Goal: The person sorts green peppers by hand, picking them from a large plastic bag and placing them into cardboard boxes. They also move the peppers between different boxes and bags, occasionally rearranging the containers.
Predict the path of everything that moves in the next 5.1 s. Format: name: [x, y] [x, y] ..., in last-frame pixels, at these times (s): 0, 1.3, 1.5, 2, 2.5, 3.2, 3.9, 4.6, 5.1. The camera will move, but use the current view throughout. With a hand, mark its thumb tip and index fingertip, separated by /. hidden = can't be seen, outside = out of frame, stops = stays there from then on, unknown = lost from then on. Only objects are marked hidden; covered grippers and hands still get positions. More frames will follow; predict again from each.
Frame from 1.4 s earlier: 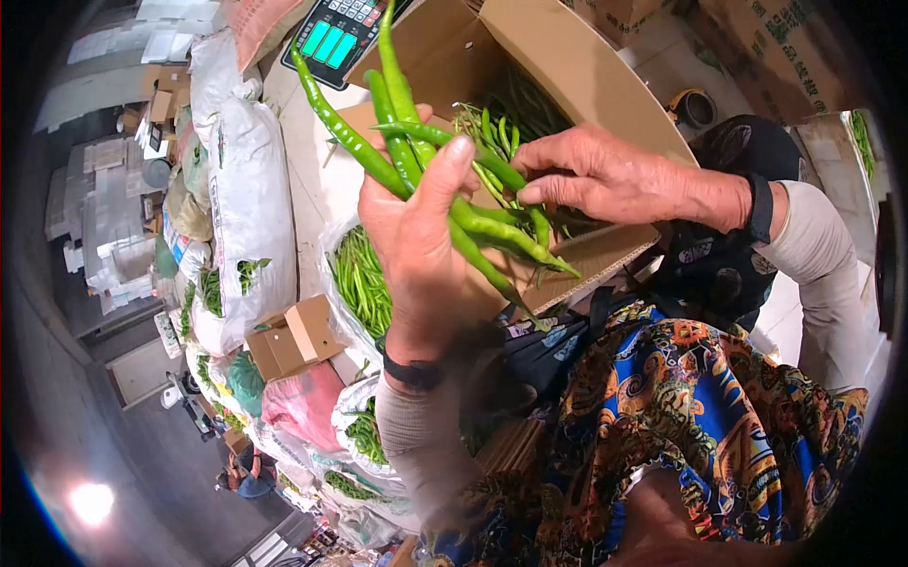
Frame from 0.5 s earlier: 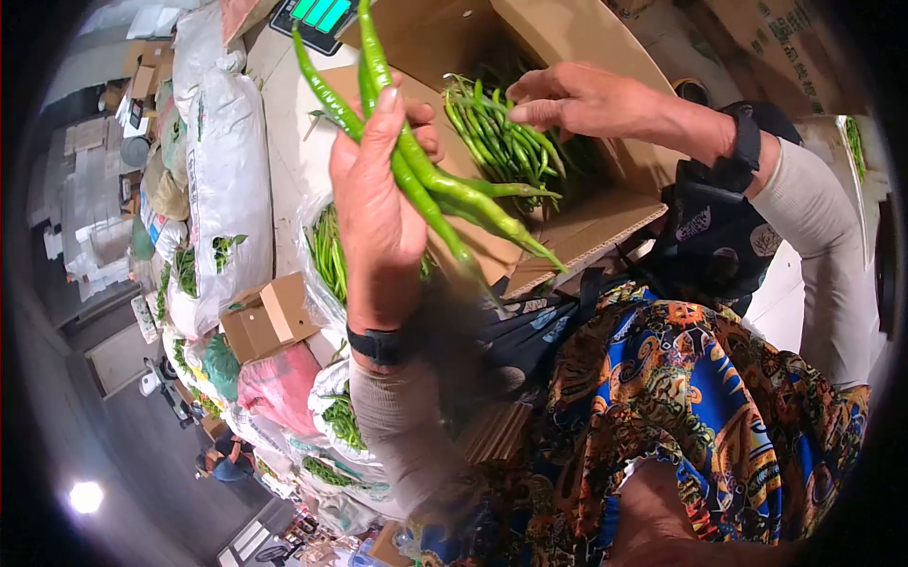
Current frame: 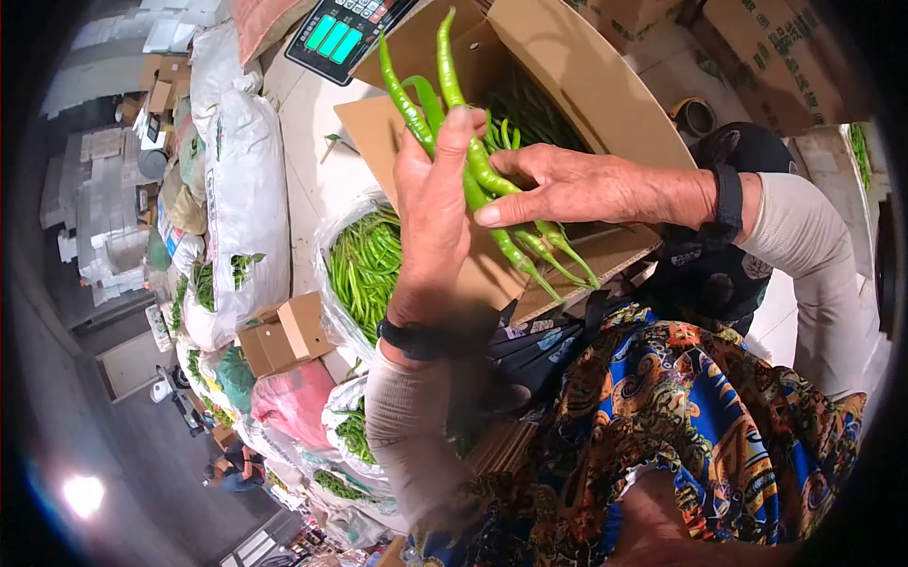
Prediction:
bunch of green peppers: [471, 173] [492, 143] [475, 143] [474, 147] [514, 147] [523, 168] hidden hidden hidden
left hand: [457, 114]/[460, 109] [505, 119]/[504, 107] [463, 123]/[471, 107] [475, 129]/[470, 110] [508, 123]/[507, 114] [521, 196]/[523, 171] [480, 170]/[471, 141] [469, 140]/[456, 107] [313, 272]/[311, 250]
right hand: [481, 214]/[478, 192] [501, 171]/[496, 106] [507, 173]/[504, 108] [539, 156]/[523, 114] [575, 93]/[553, 74] [576, 115]/[559, 88] [550, 117]/[534, 92] [610, 75]/[582, 72] [567, 82]/[542, 77]

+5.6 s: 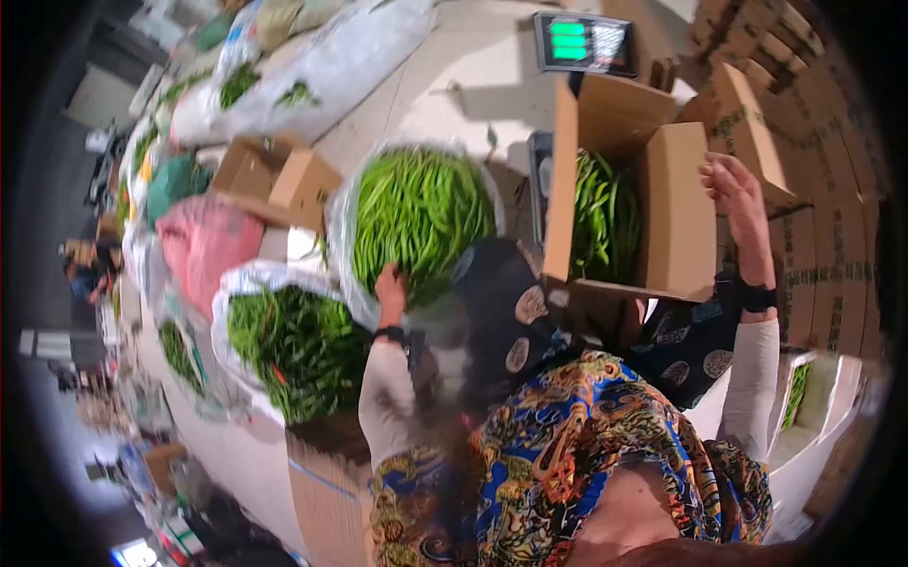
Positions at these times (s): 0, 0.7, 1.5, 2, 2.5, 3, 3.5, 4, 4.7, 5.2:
bunch of green peppers: hidden hidden [405, 266] [386, 257] [341, 209] [542, 86] [732, 152] [697, 167] [723, 159] [721, 168]
slender green pepper: hidden hidden hidden hidden hidden hidden hidden [681, 165] [640, 153] [606, 180]
left hand: [400, 275]/[397, 267] [437, 294]/[416, 269] [411, 285]/[408, 271] [380, 282]/[372, 262] [360, 236]/[365, 235] [579, 137]/[570, 129] [723, 191]/[705, 139] [685, 176]/[678, 158] [644, 136]/[639, 125] [605, 166]/[597, 148]
right hand: [719, 165]/[707, 159] [715, 171]/[706, 165] [694, 185]/[683, 182] [682, 191]/[672, 188] [669, 198]/[658, 194] [668, 190]/[640, 124] [735, 148]/[719, 128] [697, 159]/[681, 152] [722, 157]/[708, 148] [723, 175]/[701, 153]

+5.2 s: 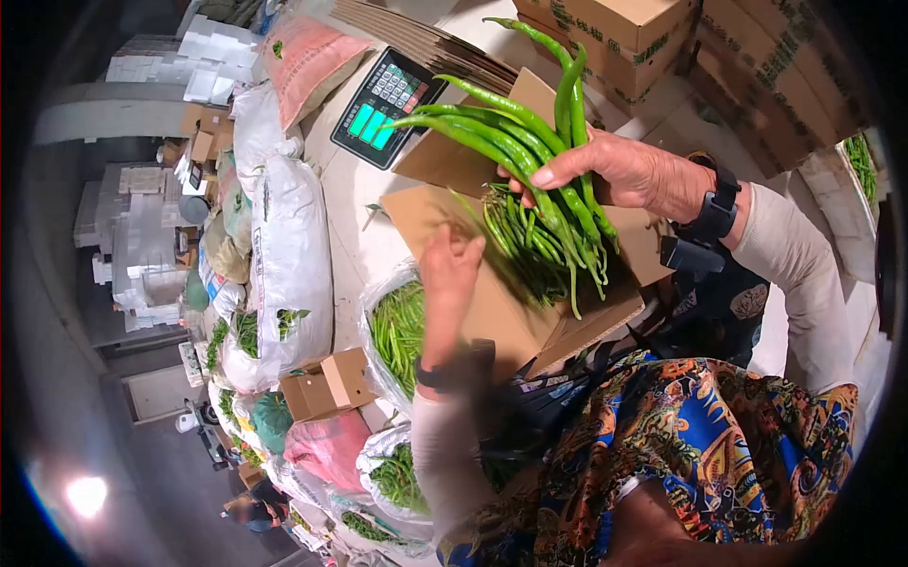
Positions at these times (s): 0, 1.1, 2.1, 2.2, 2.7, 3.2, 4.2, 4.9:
bunch of green peppers: [539, 163] [547, 163] [555, 172] [557, 170] [548, 207] [561, 182] [569, 185] [548, 218]
left hand: [476, 238]/[459, 226] [437, 233]/[435, 230] [489, 216]/[495, 214] [487, 224]/[488, 220] [510, 212]/[516, 204] [500, 229]/[490, 221] [523, 218]/[506, 211] [510, 211]/[508, 210]
right hand: [540, 182]/[508, 171] [538, 180]/[515, 172] [532, 195]/[518, 174] [533, 185]/[517, 168] [527, 233]/[512, 215] [535, 187]/[524, 178] [531, 197]/[535, 184] [529, 219]/[524, 216]

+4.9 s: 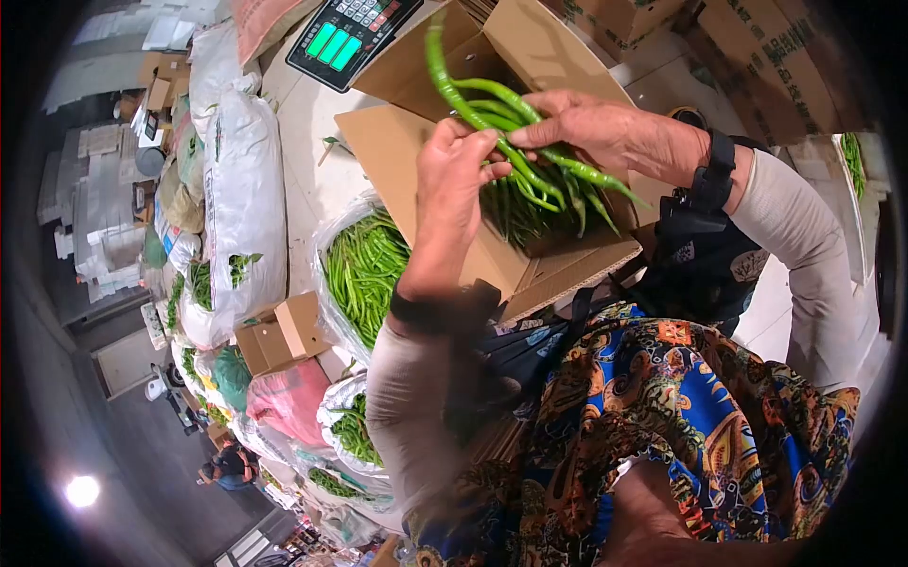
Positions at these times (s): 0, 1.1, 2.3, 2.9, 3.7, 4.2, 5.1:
bunch of green peppers: [536, 142] [535, 105] hidden hidden hidden hidden hidden
left hand: [491, 129]/[487, 129] [550, 151]/[541, 142] [492, 152]/[486, 142] [346, 320]/[351, 310] [385, 353]/[383, 349] [345, 278]/[332, 275] [351, 282]/[332, 269]
right hand: [513, 141]/[506, 138] [518, 93]/[501, 89] [541, 48]/[533, 57] [513, 146]/[511, 146] [503, 127]/[501, 123] [492, 135]/[500, 128] [504, 138]/[506, 130]

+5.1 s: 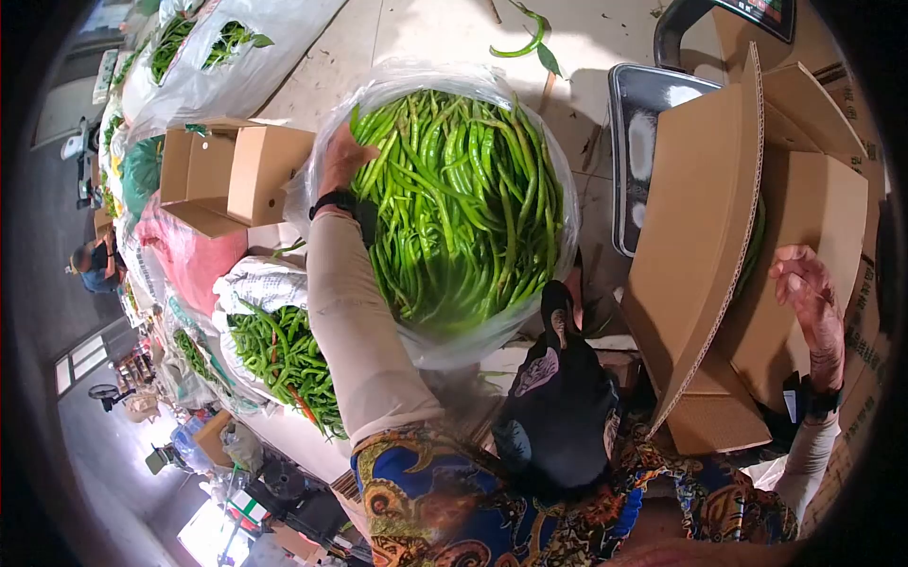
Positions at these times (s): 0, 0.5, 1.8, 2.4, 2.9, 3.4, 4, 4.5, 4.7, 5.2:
bunch of green peppers: [363, 163] [366, 156] [835, 447] hidden hidden hidden hidden hidden hidden [863, 318]
long curved green pepper: hidden hidden hidden hidden hidden hidden hidden [853, 402] [868, 376] hidden
left hand: [371, 154]/[356, 121] [379, 163]/[362, 145] unknown

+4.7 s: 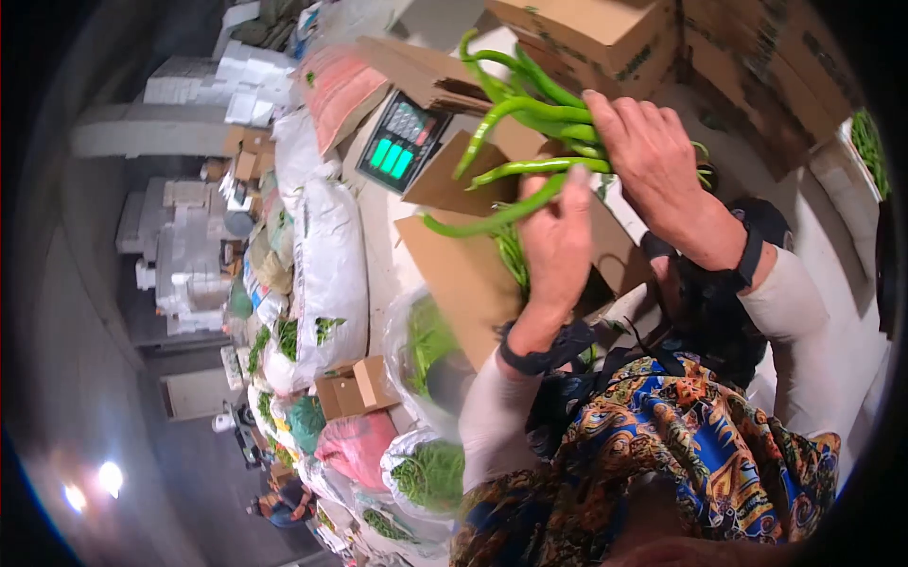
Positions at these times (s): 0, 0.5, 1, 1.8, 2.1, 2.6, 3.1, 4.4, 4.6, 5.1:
bunch of green peppers: [560, 125] [579, 147] [577, 150] [591, 260] [586, 153] [531, 186] [520, 209] [546, 208] [520, 213] [491, 256]
long curved green pepper: [511, 215] [423, 189] [380, 97] hidden hidden hidden hidden hidden hidden hidden
left hand: [587, 174]/[568, 146] [456, 167]/[455, 172] [379, 76]/[370, 58] unknown
right hand: [614, 141]/[595, 91] [605, 192]/[596, 158] [601, 219]/[554, 175] [585, 236]/[565, 231] [590, 207]/[576, 192] [535, 217]/[508, 195] [521, 235]/[506, 216] [540, 221]/[529, 216] [545, 241]/[525, 203] [525, 252]/[525, 221]

